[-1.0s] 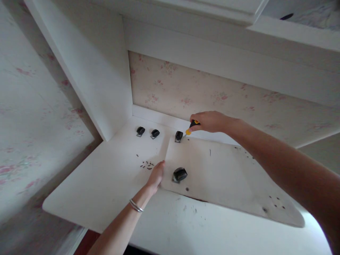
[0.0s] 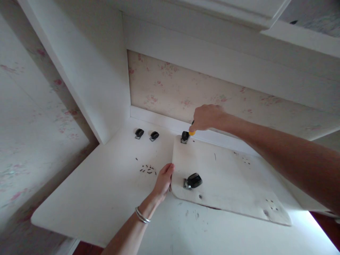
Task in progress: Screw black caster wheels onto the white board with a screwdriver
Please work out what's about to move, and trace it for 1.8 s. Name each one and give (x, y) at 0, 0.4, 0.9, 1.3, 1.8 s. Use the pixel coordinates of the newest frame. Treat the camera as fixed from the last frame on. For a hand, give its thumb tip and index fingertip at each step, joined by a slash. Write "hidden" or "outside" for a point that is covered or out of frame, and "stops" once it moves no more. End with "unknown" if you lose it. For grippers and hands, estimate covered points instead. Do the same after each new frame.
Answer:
yellow and black screwdriver: (192, 132) (194, 127) (211, 158) (227, 188) (235, 200)
left hand: (175, 165)/(177, 170) (174, 166)/(177, 169) (145, 175)/(147, 174) (131, 164)/(136, 163) (136, 159)/(136, 161)
right hand: (190, 131)/(196, 120) (190, 122)/(201, 117) unknown

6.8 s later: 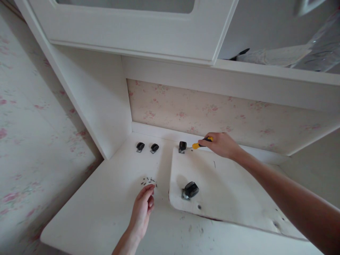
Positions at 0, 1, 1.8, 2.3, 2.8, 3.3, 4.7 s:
yellow and black screwdriver: (197, 145) (190, 141) (188, 140) (186, 139) (186, 134) (189, 134) (190, 136)
left hand: (154, 189)/(154, 187) (154, 191)/(154, 190) (155, 189)/(154, 188) (169, 160)/(168, 158) (189, 136)/(185, 134) (189, 137)/(188, 128) (191, 140)/(191, 139)
right hand: (201, 142)/(203, 144) (190, 135)/(196, 135) (188, 134)/(193, 132) (180, 130)/(186, 125) (174, 124)/(181, 125) (189, 131)/(197, 134) (192, 131)/(195, 130)

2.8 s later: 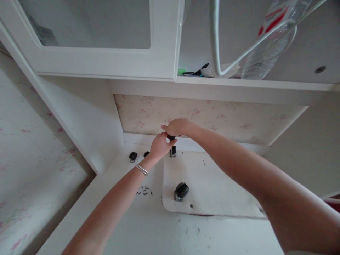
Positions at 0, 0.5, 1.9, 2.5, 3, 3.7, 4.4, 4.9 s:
left hand: (175, 140)/(172, 139) (175, 141)/(173, 133) (177, 143)/(177, 143) (176, 145)/(175, 145) (173, 141)/(171, 138) (168, 145)/(167, 141) (168, 146)/(168, 143) (169, 147)/(168, 144)
right hand: (159, 131)/(167, 131) (172, 136)/(181, 137) (175, 135)/(179, 134) (175, 139)/(175, 134) (175, 134)/(174, 133) stops

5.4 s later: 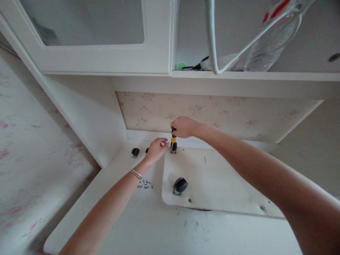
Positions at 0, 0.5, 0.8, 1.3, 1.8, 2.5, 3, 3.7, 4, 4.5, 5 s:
yellow and black screwdriver: (174, 139) (174, 138) (175, 137) (182, 142) (192, 167) (194, 175) (193, 176) (192, 175) (191, 176) (190, 176) (189, 177)
small dark screw: hidden hidden hidden (168, 149) (165, 159) (165, 164) stops
left hand: (168, 143)/(168, 141) (168, 143)/(168, 142) (168, 146)/(168, 145) (167, 156)/(168, 157) (162, 165)/(162, 162) (165, 167)/(165, 163) (166, 167)/(166, 163) (163, 166)/(166, 161) stops
right hand: (176, 131)/(175, 132) (176, 131)/(175, 131) (177, 130)/(177, 130) (191, 139)/(188, 138) (211, 179)/(209, 169) (215, 190)/(212, 182) (214, 190)/(212, 183) (213, 190)/(211, 183) (213, 191)/(210, 182) (211, 193)/(207, 184) (211, 195)/(205, 188)

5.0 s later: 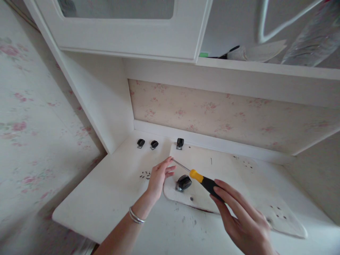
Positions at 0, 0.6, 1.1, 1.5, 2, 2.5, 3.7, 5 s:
yellow and black screwdriver: (197, 176) (197, 178) (202, 179) (202, 180) (202, 181) (202, 180) (197, 145) (188, 138)
small dark screw: (172, 159) (172, 158) (173, 158) (174, 159) (175, 160) (174, 160) (181, 145) (177, 146)
left hand: (170, 160)/(173, 158) (169, 161)/(172, 158) (169, 161)/(171, 158) (170, 162)/(173, 158) (170, 161)/(173, 158) (169, 162)/(172, 158) (160, 162)/(163, 161) (154, 170)/(157, 172)
right hand: (220, 198)/(215, 191) (225, 205)/(213, 197) (229, 206)/(222, 197) (229, 206)/(223, 198) (229, 209)/(223, 201) (228, 205)/(223, 199) (213, 147)/(209, 141) (198, 135)/(193, 134)

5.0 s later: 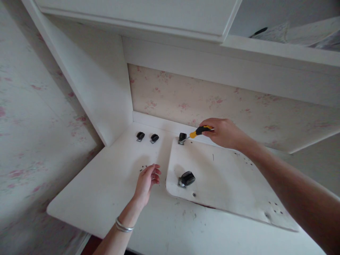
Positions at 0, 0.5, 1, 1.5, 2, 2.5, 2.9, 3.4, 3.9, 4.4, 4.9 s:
yellow and black screwdriver: (194, 134) (191, 133) (190, 131) (188, 131) (190, 130) (206, 149) (217, 167) (216, 176) (218, 179) (211, 184) (216, 169)
small dark screw: (182, 142) (180, 142) hidden hidden hidden (173, 145) (178, 158) (175, 152) (176, 152) (175, 151) (179, 144)
left hand: (156, 165)/(159, 168) (156, 166)/(159, 168) (157, 167)/(160, 169) (159, 167)/(162, 168) (164, 168)/(166, 168) (166, 154)/(168, 154) (178, 157)/(179, 159) (173, 152)/(174, 153) (174, 153)/(175, 153) (177, 153)/(176, 154) (179, 159)/(181, 158)
right hand: (206, 131)/(200, 130) (202, 127)/(197, 128) (199, 125)/(194, 126) (190, 123)/(190, 122) (194, 121)/(194, 122) (233, 160)/(229, 149) (250, 185)/(247, 170) (244, 200)/(248, 187) (246, 205)/(251, 192) (226, 207)/(227, 191) (227, 178)/(225, 171)

